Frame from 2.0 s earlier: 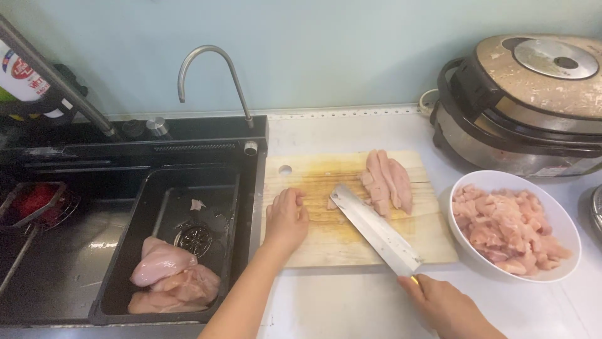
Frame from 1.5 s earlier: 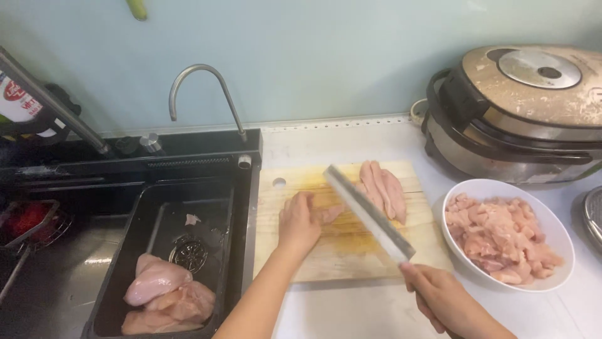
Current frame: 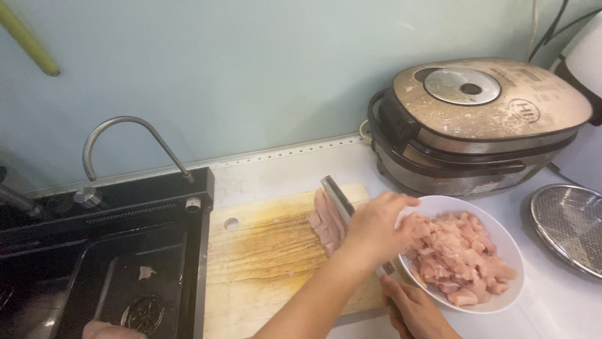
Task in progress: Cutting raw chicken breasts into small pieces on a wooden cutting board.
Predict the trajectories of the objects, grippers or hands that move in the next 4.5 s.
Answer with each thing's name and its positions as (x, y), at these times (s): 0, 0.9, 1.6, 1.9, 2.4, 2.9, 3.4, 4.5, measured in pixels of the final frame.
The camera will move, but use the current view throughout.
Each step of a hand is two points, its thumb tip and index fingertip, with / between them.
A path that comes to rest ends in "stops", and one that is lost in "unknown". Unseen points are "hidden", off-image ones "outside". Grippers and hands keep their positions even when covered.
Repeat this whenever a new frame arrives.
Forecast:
steel cleaver knife: (346, 211) (357, 238) (334, 244) (332, 272) (332, 274) (355, 248) (377, 257) (331, 277)
small raw chicken piece: hidden hidden (262, 270) (262, 270) (262, 270) (295, 266) hidden hidden
left hand: (400, 217)/(407, 205) (281, 254)/(281, 229) (243, 270)/(243, 255) (243, 271)/(243, 257) (238, 259)/(238, 247) (298, 262)/(299, 244) (404, 217)/(398, 197) (252, 264)/(252, 255)
right hand: (387, 280)/(387, 308) (391, 295)/(398, 319) (367, 313)/(382, 335) (363, 322)/(377, 338) (362, 316)/(378, 326) (384, 299)/(393, 332) (396, 295)/(398, 324) (368, 329)/outside

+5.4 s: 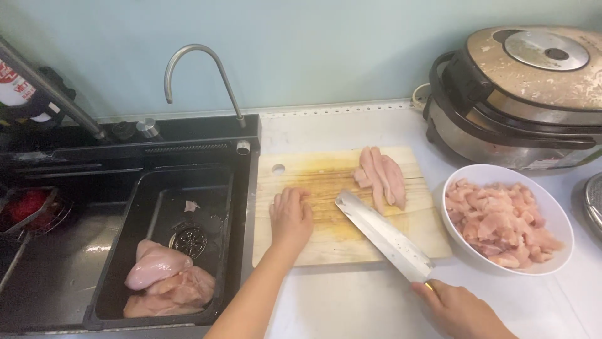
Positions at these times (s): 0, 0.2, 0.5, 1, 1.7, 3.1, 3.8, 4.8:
steel cleaver knife: (387, 239) (391, 208) (402, 185) (391, 184) (405, 198) (366, 222) (369, 218) (379, 195)
small raw chicken piece: hidden hidden hidden hidden (364, 177) (318, 198) (318, 198) hidden
left hand: (305, 205)/(307, 196) (333, 202)/(331, 186) (349, 208)/(358, 193) (486, 181)/(494, 160) (353, 178)/(361, 168) (292, 202)/(292, 198) (281, 188)/(280, 180) (492, 193)/(484, 185)
right hand: (421, 283)/(427, 289) (429, 258)/(436, 292) (433, 226)/(430, 261) (426, 241)/(420, 266) (432, 241)/(424, 270) (395, 263)/(406, 273) (405, 260)/(413, 273) (414, 256)/(413, 282)

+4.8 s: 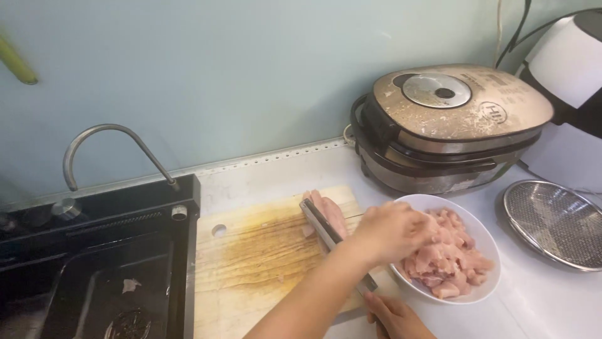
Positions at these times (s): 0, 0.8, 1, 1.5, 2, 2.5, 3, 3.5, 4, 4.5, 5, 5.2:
steel cleaver knife: (329, 234) (357, 239) (342, 229) (326, 273) (343, 240) (342, 227) (364, 239) (363, 240) (346, 229) (307, 243) (286, 213) (292, 219)
long raw chicken strip: (313, 209) (313, 209) (313, 209) (313, 209) (313, 209) (313, 209) (323, 222) (322, 220) (281, 230) (273, 242) (278, 232) (275, 231)
small raw chicken piece: (308, 231) (294, 232) (278, 244) (278, 244) (290, 249) hidden hidden hidden hidden hidden hidden hidden
left hand: (420, 231)/(413, 222) (292, 239)/(291, 221) (265, 255)/(254, 236) (244, 266)/(239, 250) (284, 249)/(281, 232) (404, 242)/(400, 216) (319, 196)/(309, 192) (312, 196)/(311, 193) (269, 224)/(258, 220) (283, 227)/(278, 226) (280, 227)/(275, 223) (269, 225)/(266, 225)
right hand: (370, 295)/(374, 323) (390, 291)/(392, 317) (369, 299)/(379, 311) (360, 319)/(376, 329) (376, 294)/(386, 323) (382, 296)/(388, 323) (392, 289)/(391, 314) (385, 293)/(387, 295) (371, 282)/(370, 290) (341, 278)/(343, 302) (313, 242)/(318, 264) (322, 252)/(327, 275)

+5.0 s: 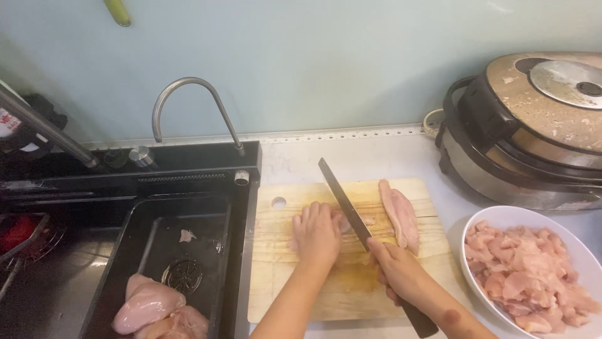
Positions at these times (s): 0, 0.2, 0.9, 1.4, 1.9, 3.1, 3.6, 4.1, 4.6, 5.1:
steel cleaver knife: (346, 205) (352, 213) (345, 208) (320, 216) (320, 235) (294, 215) (389, 205) (391, 221) (372, 280) (370, 262)
long raw chicken strip: (339, 226) (336, 224) (323, 230) hidden hidden hidden hidden hidden hidden hidden
left hand: (337, 218)/(331, 213) (326, 215)/(322, 214) (315, 220)/(313, 218) (317, 227)/(312, 220) (303, 228)/(299, 226) (299, 235)/(292, 227) (304, 251)/(295, 231) (314, 253)/(305, 217) (291, 261)/(284, 229) (287, 257)/(288, 231)
right hand: (373, 243)/(374, 268) (384, 256)/(385, 282) (372, 248)/(374, 275) (349, 255)/(355, 280) (357, 275)/(360, 304) (329, 252)/(333, 277) (414, 266)/(411, 273) (430, 308)/(424, 309) (410, 338)/outside (409, 331)/outside

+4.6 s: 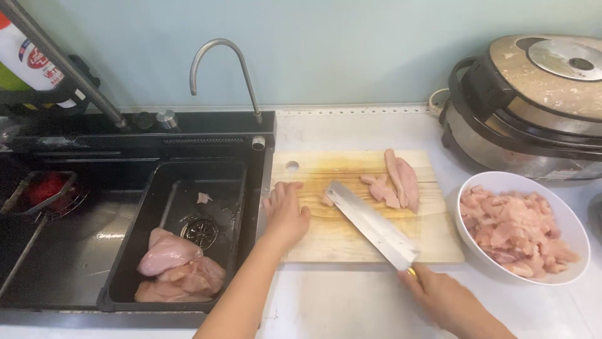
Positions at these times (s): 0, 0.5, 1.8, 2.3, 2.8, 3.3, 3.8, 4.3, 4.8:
steel cleaver knife: (374, 227) (373, 210) (413, 202) (381, 209) (385, 212) (378, 227) (409, 203) (419, 229) (421, 211)
small raw chicken piece: hidden hidden (370, 183) (333, 196) (333, 196) (333, 196) (345, 197) hidden hidden
left hand: (305, 210)/(299, 183) (301, 207)/(302, 185) (364, 187)/(371, 165) (319, 205)/(311, 177) (304, 211)/(302, 192) (300, 203)/(305, 183) (345, 198)/(339, 194) (494, 175)/(490, 145) (373, 197)/(384, 180)
right hand: (405, 270)/(414, 278) (404, 263)/(412, 282) (436, 253)/(430, 276) (417, 261)/(424, 268) (413, 268)/(423, 288) (409, 271)/(420, 282) (434, 253)/(430, 280) (433, 262)/(429, 288) (447, 262)/(440, 289)

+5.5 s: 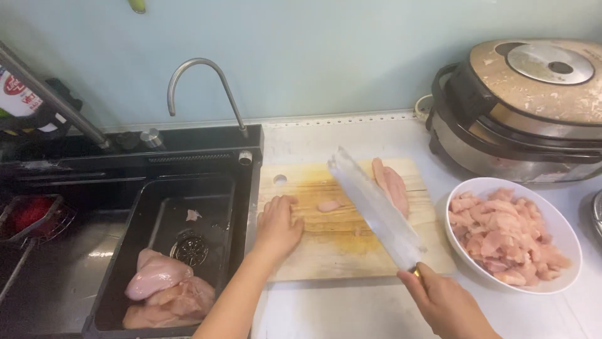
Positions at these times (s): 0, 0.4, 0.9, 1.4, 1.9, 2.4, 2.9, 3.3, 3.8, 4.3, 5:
steel cleaver knife: (379, 212) (373, 239) (390, 213) (413, 215) (413, 212) (401, 199) (368, 235) (376, 233) (383, 234) (400, 209) (419, 211)
small raw chicken piece: (328, 205) (328, 205) (346, 218) hidden hidden hidden hidden hidden hidden hidden hidden
small raw chicken piece: hidden hidden hidden hidden (370, 194) (359, 197) (341, 202) (327, 206) (327, 206) (346, 209) hidden
left hand: (301, 219)/(295, 201) (303, 217)/(303, 197) (344, 218)/(342, 197) (394, 163)/(401, 149) (355, 195)/(365, 184) (355, 202)/(352, 185) (306, 218)/(297, 195) (301, 218)/(297, 200) (306, 211)/(304, 197) (345, 211)/(346, 195) (374, 182)/(386, 171)
right hand: (404, 276)/(413, 285) (401, 283)/(413, 291) (414, 263)/(414, 290) (432, 260)/(428, 286) (438, 264)/(431, 290) (427, 253)/(429, 279) (401, 276)/(411, 280) (405, 278)/(421, 296) (418, 281)/(432, 294) (426, 256)/(426, 287) (442, 260)/(436, 290)

